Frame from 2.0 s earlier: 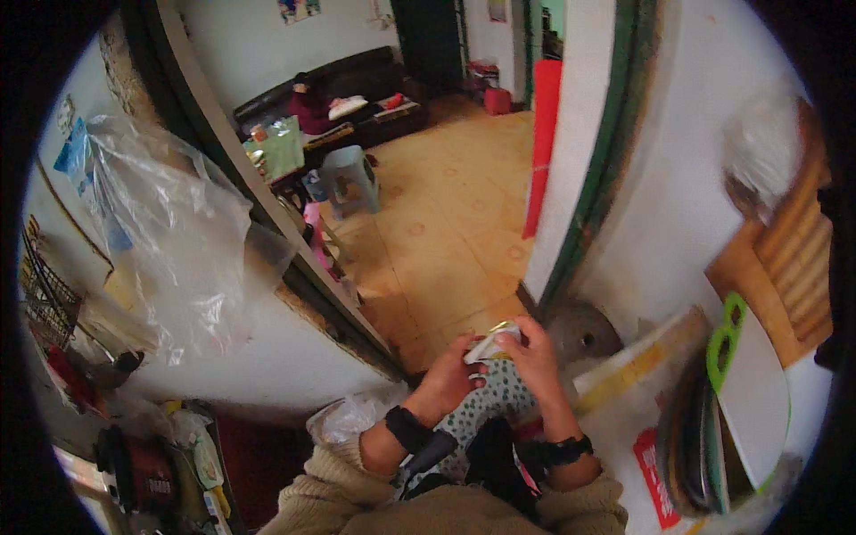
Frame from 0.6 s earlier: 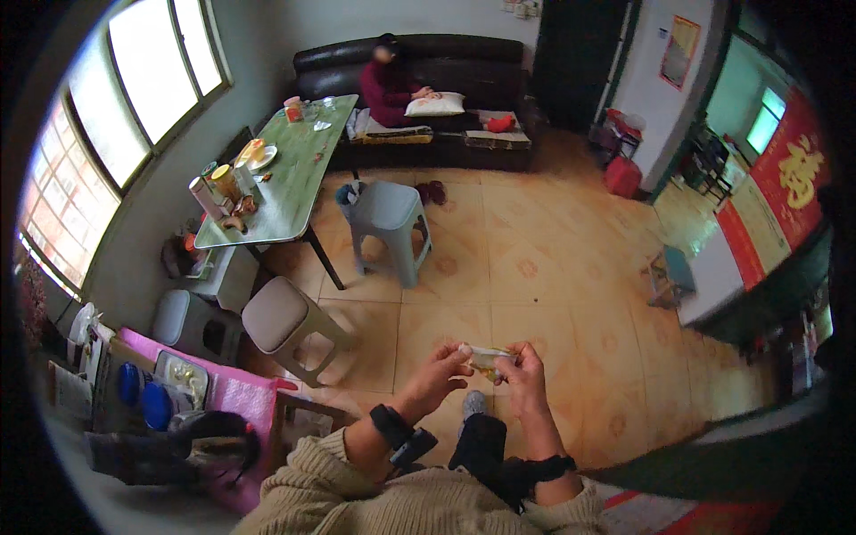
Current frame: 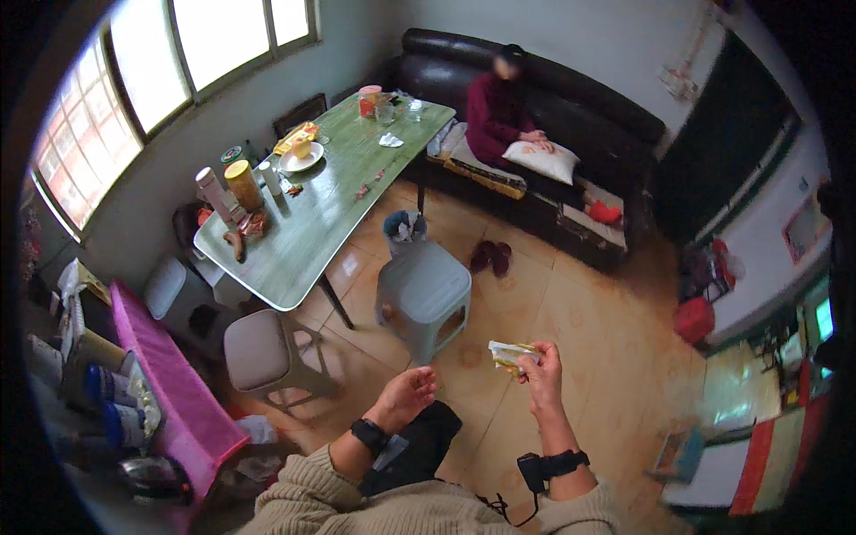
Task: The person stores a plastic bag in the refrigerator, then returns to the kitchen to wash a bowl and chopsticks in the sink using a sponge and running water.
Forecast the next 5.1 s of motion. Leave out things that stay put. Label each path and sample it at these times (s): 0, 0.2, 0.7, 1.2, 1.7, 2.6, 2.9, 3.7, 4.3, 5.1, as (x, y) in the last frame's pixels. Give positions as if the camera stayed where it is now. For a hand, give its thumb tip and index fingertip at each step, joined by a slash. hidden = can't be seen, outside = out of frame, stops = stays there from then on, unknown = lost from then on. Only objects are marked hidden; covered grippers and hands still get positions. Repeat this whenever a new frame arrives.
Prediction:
crumpled white and yellow wrapper: (512, 356) (507, 279) (453, 208) hidden hidden hidden hidden hidden hidden hidden
left hand: (425, 369)/(430, 373) (443, 305)/(447, 307) (437, 228)/(441, 230) (449, 242)/(451, 241) (441, 238)/(443, 238) (401, 314)/(400, 308) (377, 510)/(372, 504) outside unknown
right hand: (521, 356)/(532, 345) (514, 279)/(520, 271) (458, 206)/(460, 202) (423, 225)/(423, 222) (409, 222)/(410, 221) (399, 243)/(402, 250) (337, 443)/(347, 451) outside unknown

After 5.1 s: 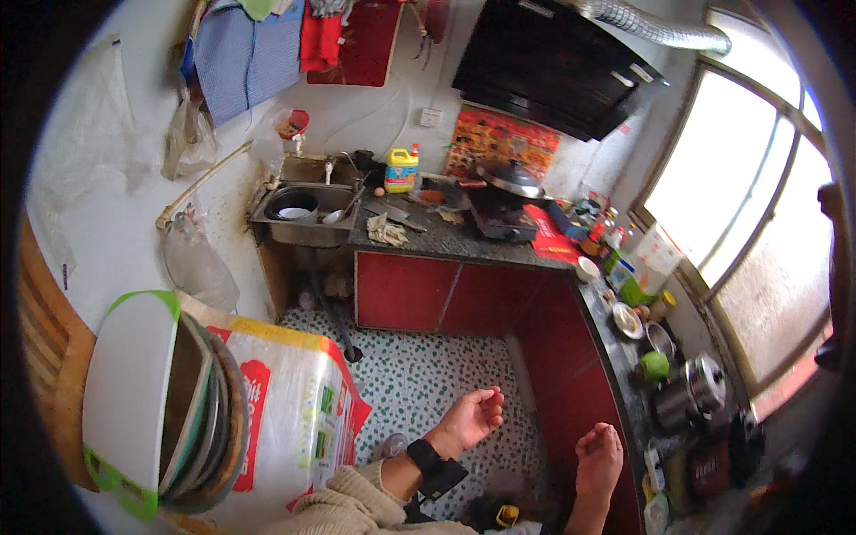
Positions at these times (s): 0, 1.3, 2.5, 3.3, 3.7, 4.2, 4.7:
left hand: (487, 392)/(493, 390) (330, 209)/(331, 210) (328, 210)/(330, 211) (326, 201)/(329, 203) (331, 208)/(336, 207) (320, 203)/(324, 202) (317, 184)/(325, 186)
right hand: (613, 425)/(602, 426) (394, 239)/(391, 230) (371, 225)/(375, 223) (326, 187)/(332, 183) (335, 203)/(335, 204) (321, 213)/(320, 212) (317, 212)/(318, 213)

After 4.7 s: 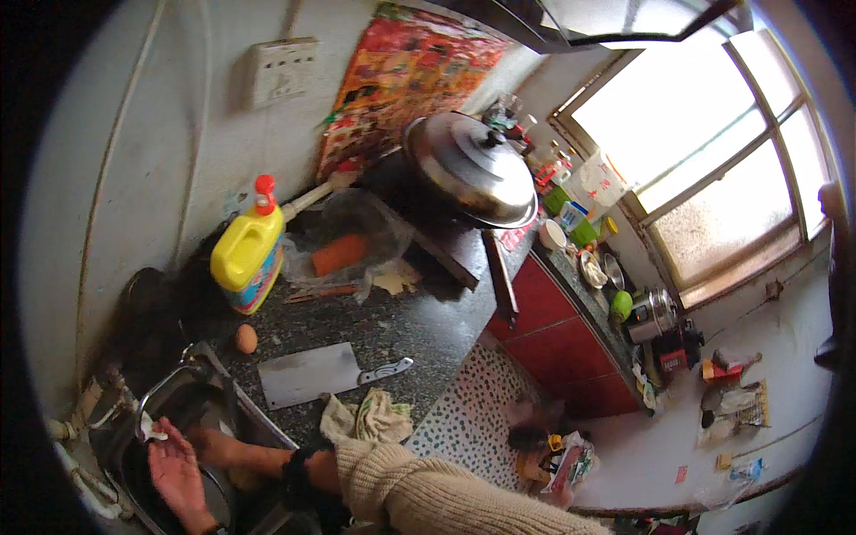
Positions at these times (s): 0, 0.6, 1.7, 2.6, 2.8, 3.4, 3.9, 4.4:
red cabinet door: hidden hidden hidden (402, 434) (414, 451) (391, 425) (404, 408) hidden
left hand: (151, 444)/(156, 422) (134, 455)/(136, 442) (421, 382)/(420, 381) (450, 411)/(449, 403) (462, 430)/(460, 427) (450, 386)/(444, 376) (423, 391)/(420, 390) (321, 526)/(325, 526)
right hand: (193, 451)/(186, 442) (270, 452)/(254, 440) (529, 338)/(521, 329) (519, 371)/(510, 370) (507, 377)/(498, 379) (516, 374)/(508, 372) (508, 365)/(498, 360) (465, 415)/(454, 420)

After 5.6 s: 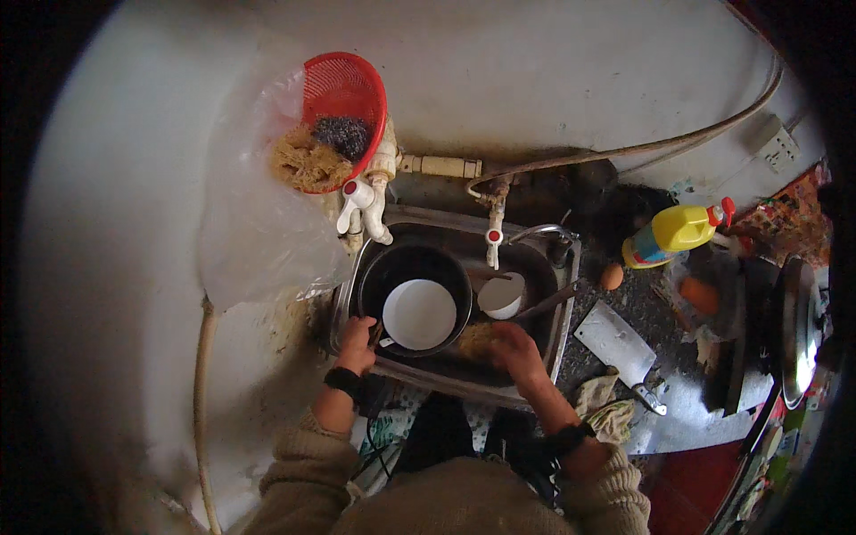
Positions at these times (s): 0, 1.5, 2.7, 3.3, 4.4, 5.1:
black metal pot: (415, 297) (432, 291) stops
white bowl with blue flowers: (419, 314) (435, 313) (440, 310) (417, 313) stops
left hand: (374, 319)/(369, 317) (408, 301)/(403, 293) (416, 309)/(422, 315) (385, 312)/(401, 306) (387, 302)/(398, 295) (385, 309)/(395, 302)
right hand: (493, 344)/(494, 327) (450, 324)/(471, 303) (432, 345)/(474, 307) (430, 339)/(433, 322) (595, 281)/(585, 278) (726, 201)/(719, 213)

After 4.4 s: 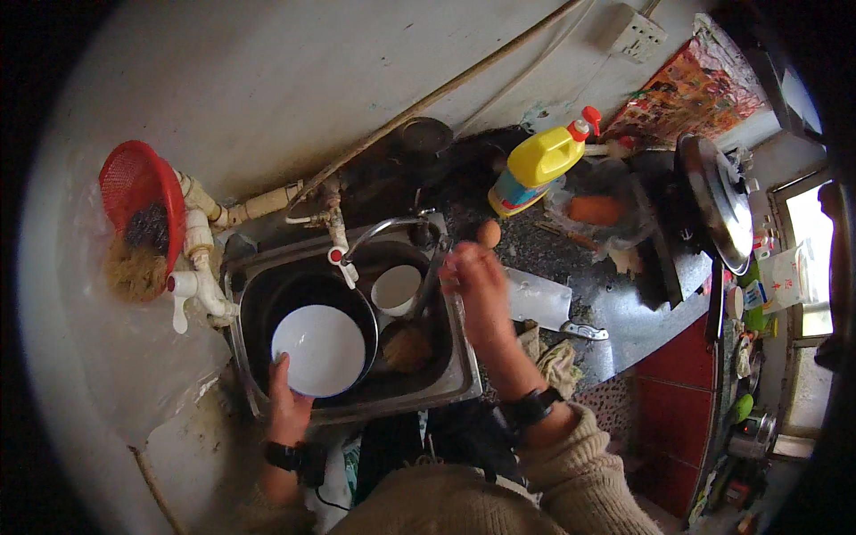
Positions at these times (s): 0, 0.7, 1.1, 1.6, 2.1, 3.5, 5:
white bowl with blue flowers: (318, 350) (318, 354) (320, 356) (337, 355) (328, 358) (276, 368) (321, 351)
tan loofah sponge: (407, 348) (407, 348) (407, 348) (407, 348) (407, 348) (336, 357) (309, 375)
left hand: (281, 357)/(290, 343) (282, 364)/(292, 351) (293, 376)/(293, 357) (294, 361)/(306, 344) (277, 366)/(307, 352) (236, 381)/(252, 361) (268, 364)/(294, 346)
right hand: (469, 250)/(459, 250) (589, 111)/(586, 125) (603, 123)/(595, 139) (428, 355)/(414, 375) (331, 427)/(315, 381) (341, 365)/(339, 348) (314, 384)/(307, 373)

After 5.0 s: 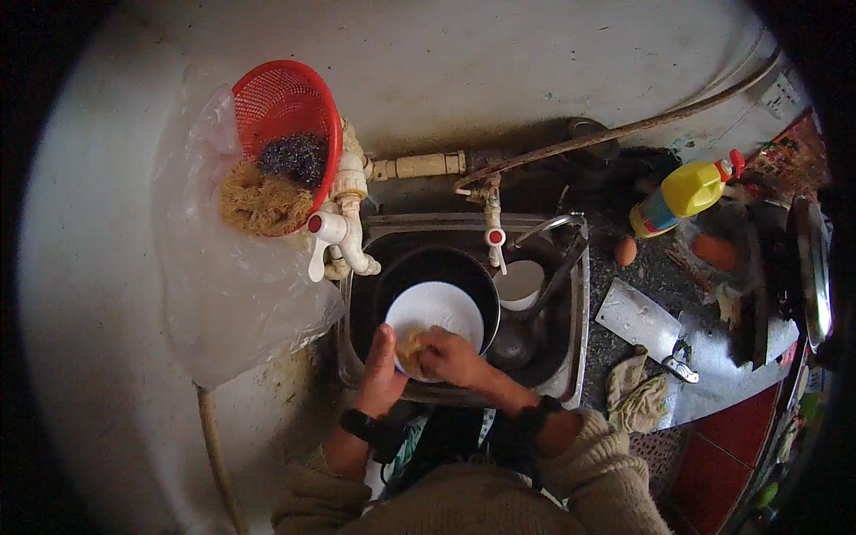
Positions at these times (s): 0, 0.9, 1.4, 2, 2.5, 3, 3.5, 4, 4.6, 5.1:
white bowl with blue flowers: (435, 328) (425, 333) (426, 333) (409, 335) (407, 321) (424, 351) (421, 327) (428, 347) (434, 360) (435, 335)
tan loofah sponge: (413, 349) (405, 357) (409, 355) (447, 341) (479, 328) (434, 295) (402, 355) (474, 309) (456, 297) (411, 350)
left hand: (377, 329)/(406, 316) (385, 335)/(409, 330) (382, 330)/(398, 321) (379, 335)/(407, 322) (374, 342)/(380, 325) (395, 365)/(405, 349) (402, 352)/(406, 334) (388, 360)/(392, 338) (392, 372)/(405, 348) (402, 370)/(408, 349)
right hand: (417, 360)/(412, 346) (422, 380)/(404, 368) (426, 380)/(407, 365) (415, 347)/(419, 333) (469, 345)/(478, 328) (439, 296)/(435, 281) (410, 367)/(405, 339) (479, 311)/(477, 302) (464, 292)/(451, 288) (409, 356)/(409, 327)

